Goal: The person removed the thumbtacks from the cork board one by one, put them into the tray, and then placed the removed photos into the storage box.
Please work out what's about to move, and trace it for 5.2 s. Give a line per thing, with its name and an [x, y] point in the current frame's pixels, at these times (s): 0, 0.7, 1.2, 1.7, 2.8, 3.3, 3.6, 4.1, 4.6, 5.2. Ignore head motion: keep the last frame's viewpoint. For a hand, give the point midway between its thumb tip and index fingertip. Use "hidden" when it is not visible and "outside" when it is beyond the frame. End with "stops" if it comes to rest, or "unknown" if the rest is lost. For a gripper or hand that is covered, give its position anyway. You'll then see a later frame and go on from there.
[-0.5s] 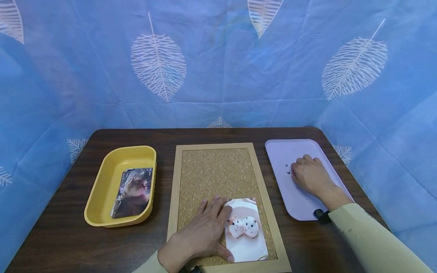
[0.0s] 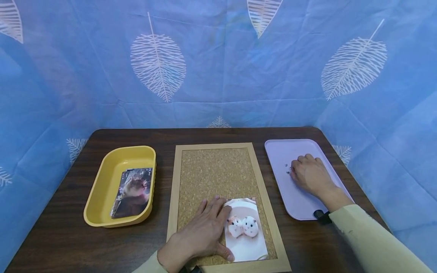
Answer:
photo of two white hamster-like figures: [245, 229] [245, 229] [245, 229] [245, 229] [245, 229] [243, 227] [242, 225] [241, 224] [237, 221] [218, 207]
left hand: [238, 233] [239, 227] [237, 228] [236, 228] [231, 193] [236, 197] [235, 195] [236, 201] [232, 202] [212, 187]
right hand: [299, 171] [280, 180] [257, 207] [253, 214] stops

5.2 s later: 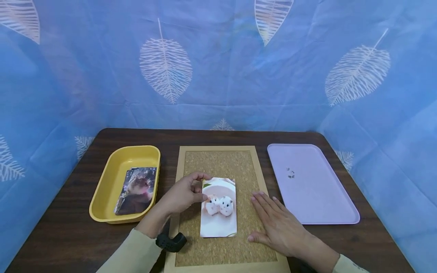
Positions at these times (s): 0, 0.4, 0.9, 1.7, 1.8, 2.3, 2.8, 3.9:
photo of two white hamster-like figures: [219, 207] [192, 191] [140, 168] [131, 185] [131, 185] [136, 188] stops
left hand: [214, 188] [187, 171] [135, 151] [130, 167] [130, 168] [135, 174] [134, 177] [139, 177]

